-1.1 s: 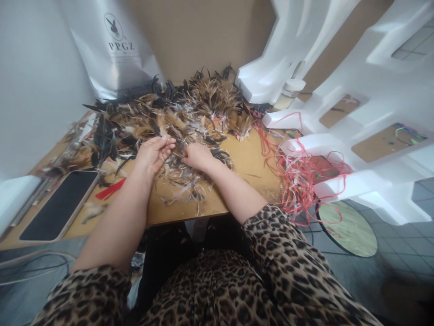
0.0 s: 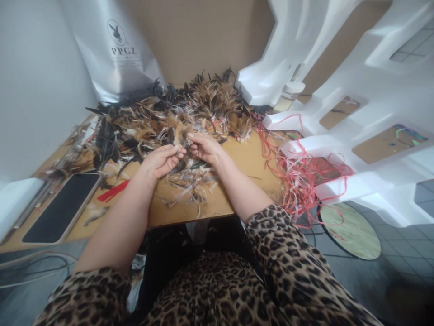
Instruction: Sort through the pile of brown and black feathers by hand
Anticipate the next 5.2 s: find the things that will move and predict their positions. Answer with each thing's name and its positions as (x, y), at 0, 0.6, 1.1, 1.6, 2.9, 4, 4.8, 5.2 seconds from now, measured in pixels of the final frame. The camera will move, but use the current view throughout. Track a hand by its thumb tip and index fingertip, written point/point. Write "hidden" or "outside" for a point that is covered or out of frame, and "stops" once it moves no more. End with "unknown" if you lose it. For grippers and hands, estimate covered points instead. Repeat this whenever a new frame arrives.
left hand: (180, 149)/(180, 147) (176, 141)/(176, 144) (180, 145)/(180, 147) (180, 145)/(180, 147) (180, 146)/(180, 148) (179, 146)/(177, 147) (185, 151)/(184, 153) (182, 148)/(182, 153)
right hand: (185, 134)/(191, 138) (182, 137)/(188, 141) (180, 140)/(185, 143) (180, 138)/(187, 142) (180, 139)/(184, 141) (177, 151)/(176, 144) (178, 145)/(181, 147) (180, 139)/(181, 144)

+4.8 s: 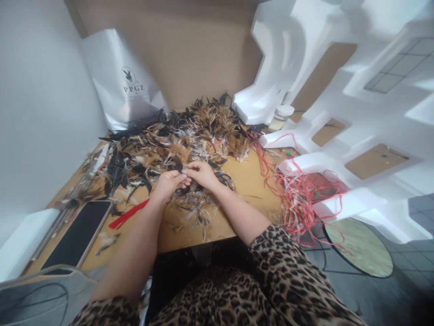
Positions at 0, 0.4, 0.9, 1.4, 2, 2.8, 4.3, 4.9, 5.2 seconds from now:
bunch of brown and black feathers: (179, 158) (180, 159) (146, 153) (150, 156) (150, 158) (156, 159) (155, 157) (155, 157) (160, 157)
left hand: (189, 176)/(188, 177) (187, 175)/(186, 178) (159, 165)/(157, 165) (161, 169)/(159, 169) (163, 169)/(162, 169) (169, 171)/(168, 173) (166, 169)/(166, 172) (166, 169)/(164, 175) (170, 171)/(168, 175)
right hand: (183, 172)/(185, 172) (185, 168)/(185, 170) (202, 156)/(201, 156) (192, 171)/(189, 170) (175, 193)/(178, 194) (178, 173)/(177, 172) (178, 178)/(177, 177) (181, 178)/(180, 178) (184, 180)/(183, 180)

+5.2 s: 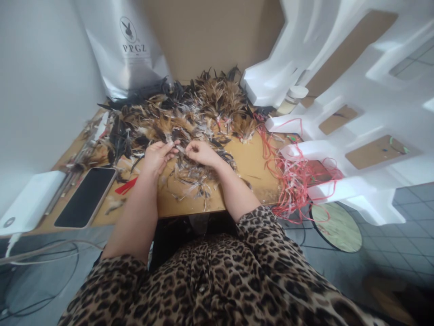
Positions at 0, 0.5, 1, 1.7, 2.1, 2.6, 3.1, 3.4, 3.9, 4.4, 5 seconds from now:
bunch of brown and black feathers: (165, 129) (177, 132) (165, 131) (178, 134) (167, 130) (166, 130) (175, 134) (175, 133) (177, 133) (178, 134) (161, 129)
left hand: (174, 144)/(172, 147) (180, 149)/(181, 151) (174, 144)/(172, 148) (183, 150)/(181, 153) (175, 143)/(175, 147) (175, 144)/(175, 146) (181, 151)/(182, 151) (181, 150)/(181, 150) (182, 150)/(183, 150) (183, 151)/(183, 153) (171, 143)/(171, 144)
right hand: (188, 154)/(187, 154) (190, 148)/(190, 149) (187, 141)/(189, 141) (184, 145)/(185, 146) (178, 163)/(183, 163) (186, 147)/(187, 150) (186, 144)/(189, 145) (186, 143)/(189, 145) (183, 144)/(188, 147) (182, 145)/(186, 148) (187, 162)/(187, 164)

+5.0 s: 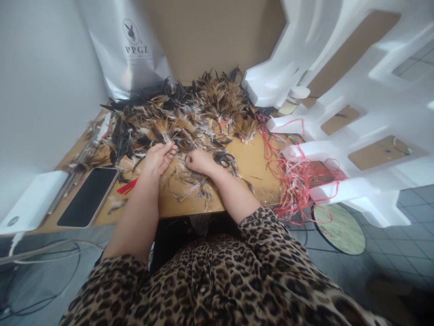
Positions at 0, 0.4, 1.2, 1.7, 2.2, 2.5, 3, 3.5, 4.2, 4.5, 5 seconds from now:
bunch of brown and black feathers: (163, 129) (161, 129) (171, 133) (170, 132) (174, 134) (178, 134) (179, 134) (180, 134) (181, 136) (147, 124) (137, 126)
left hand: (173, 143)/(173, 144) (171, 142)/(170, 144) (180, 148)/(179, 152) (179, 147)/(179, 148) (182, 151)/(183, 150) (184, 150)/(184, 152) (185, 150)/(185, 153) (186, 152)/(185, 154) (189, 153)/(188, 157) (161, 136)/(162, 140) (152, 134)/(152, 137)
right hand: (189, 162)/(189, 164) (187, 150)/(189, 151) (185, 153)/(189, 155) (183, 153)/(188, 156) (192, 142)/(196, 144) (184, 146)/(186, 147) (184, 146)/(186, 147) (184, 146)/(186, 147) (184, 146)/(185, 149) (186, 144)/(186, 144) (168, 156)/(179, 153)

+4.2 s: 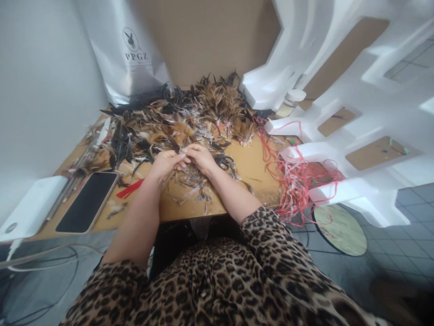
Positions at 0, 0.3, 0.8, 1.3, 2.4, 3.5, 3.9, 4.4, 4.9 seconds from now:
bunch of brown and black feathers: (180, 139) (146, 128) (137, 130) (144, 128) (154, 131) (166, 134) (155, 134) (157, 135) (162, 136)
left hand: (188, 156)/(187, 160) (160, 140)/(161, 143) (151, 138)/(152, 141) (157, 139)/(157, 142) (166, 143)/(166, 144) (176, 148)/(175, 148) (165, 142)/(166, 141) (167, 144)/(169, 142) (174, 145)/(176, 146)
right hand: (183, 150)/(185, 152) (185, 147)/(185, 147) (167, 160)/(178, 156) (176, 150)/(179, 153) (183, 156)/(180, 155) (188, 152)/(184, 148) (180, 147)/(180, 144) (176, 150)/(179, 152) (183, 143)/(183, 147)

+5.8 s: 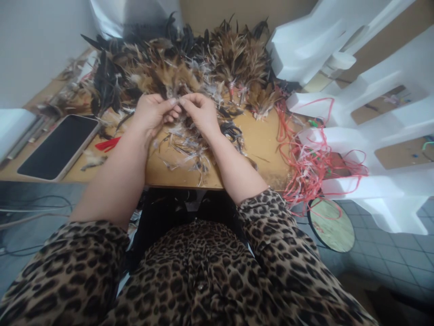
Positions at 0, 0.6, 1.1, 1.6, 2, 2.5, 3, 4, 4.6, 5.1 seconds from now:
bunch of brown and black feathers: (170, 81) (160, 77) (171, 84) (177, 91) (172, 86) (177, 87) (168, 83) (162, 71) (178, 83) (169, 81)
left hand: (178, 101)/(177, 106) (172, 98)/(172, 100) (178, 104)/(175, 109) (184, 113)/(182, 116) (177, 103)/(176, 105) (182, 109)/(181, 111) (179, 104)/(177, 104) (177, 96)/(177, 95) (182, 106)/(181, 108) (179, 101)/(180, 103)
right hand: (180, 97)/(181, 103) (180, 113)/(182, 117) (182, 104)/(185, 108) (184, 100)/(185, 103) (179, 96)/(182, 102) (179, 96)/(180, 101) (197, 118)/(194, 118) (194, 110)/(194, 112) (197, 109)/(192, 108) (201, 102)/(198, 100)

